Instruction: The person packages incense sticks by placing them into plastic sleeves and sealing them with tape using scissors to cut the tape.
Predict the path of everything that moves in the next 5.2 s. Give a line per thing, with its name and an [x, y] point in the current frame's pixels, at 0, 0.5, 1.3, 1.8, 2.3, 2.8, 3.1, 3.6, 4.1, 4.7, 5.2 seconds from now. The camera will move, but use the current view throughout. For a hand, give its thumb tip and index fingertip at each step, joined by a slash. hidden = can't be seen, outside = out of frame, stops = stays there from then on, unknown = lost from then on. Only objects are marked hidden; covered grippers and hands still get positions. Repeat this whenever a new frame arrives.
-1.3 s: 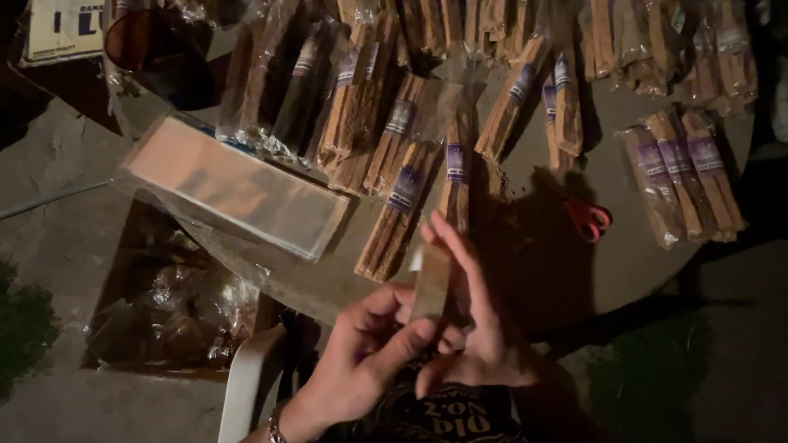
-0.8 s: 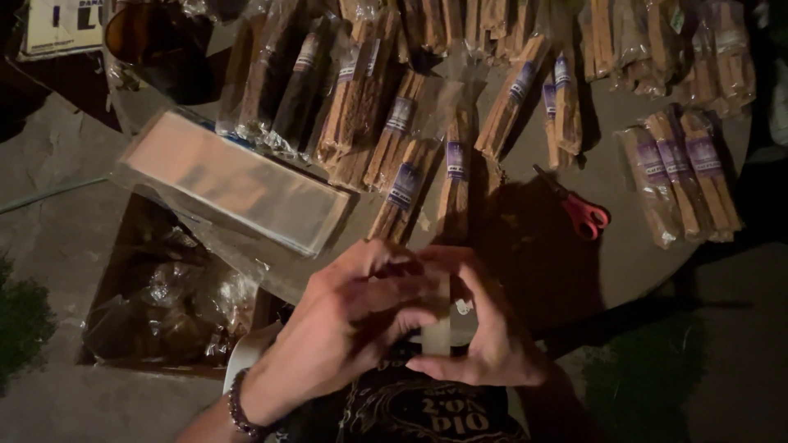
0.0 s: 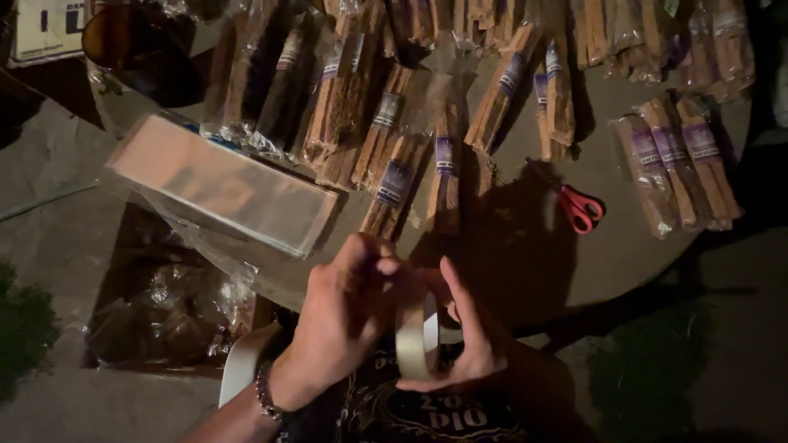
roll of clear tape: [416, 335] [425, 379] [435, 381] [438, 385] [451, 385] [451, 392] [449, 394] [444, 382] [435, 386] [417, 391] [413, 391]
red-handled scissors: [571, 199] [571, 199] [566, 208] [593, 229] [551, 371] [522, 362] [518, 362] [536, 360] [461, 369] [444, 362] [442, 357]
left hand: [372, 295]/[394, 273] [382, 344]/[414, 316] [424, 299]/[429, 310] [431, 285]/[434, 309] [442, 303]/[455, 304] [459, 303]/[465, 317] [461, 314]/[456, 330] [441, 283]/[447, 293] [425, 280]/[429, 291] [313, 280]/[337, 278] [267, 300]/[272, 274]
right hand: [402, 390]/[448, 260] [555, 298]/[554, 250] [591, 231]/[582, 208] [603, 251]/[601, 215] [579, 414]/[536, 345] [555, 410]/[527, 379] [547, 410]/[528, 374] [470, 399]/[511, 312] [439, 370]/[450, 338] [483, 334]/[447, 324] [412, 357]/[433, 307]

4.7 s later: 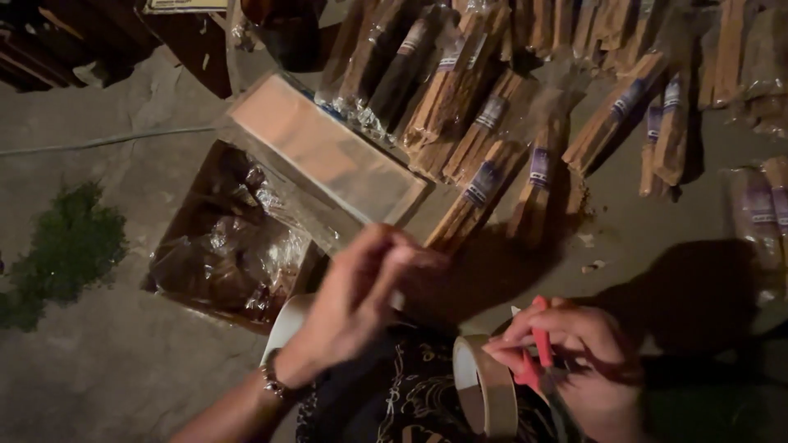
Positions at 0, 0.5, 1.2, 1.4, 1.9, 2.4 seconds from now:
roll of clear tape: [485, 388] [469, 388] [458, 385] [460, 386] [461, 387] [464, 391]
red-handled scissors: [542, 364] [523, 362] [516, 358] [517, 356] [520, 355] [526, 358]
left hand: [410, 256]/[428, 260] [351, 265]/[359, 242] [351, 271]/[359, 252] [347, 260]/[353, 235] [348, 276]/[362, 256] [343, 326]/[353, 266]
right hand: [566, 350]/[530, 331] [471, 356]/[507, 312] [476, 367]/[502, 313] [467, 361]/[503, 308] [475, 355]/[506, 309] [475, 360]/[513, 313]

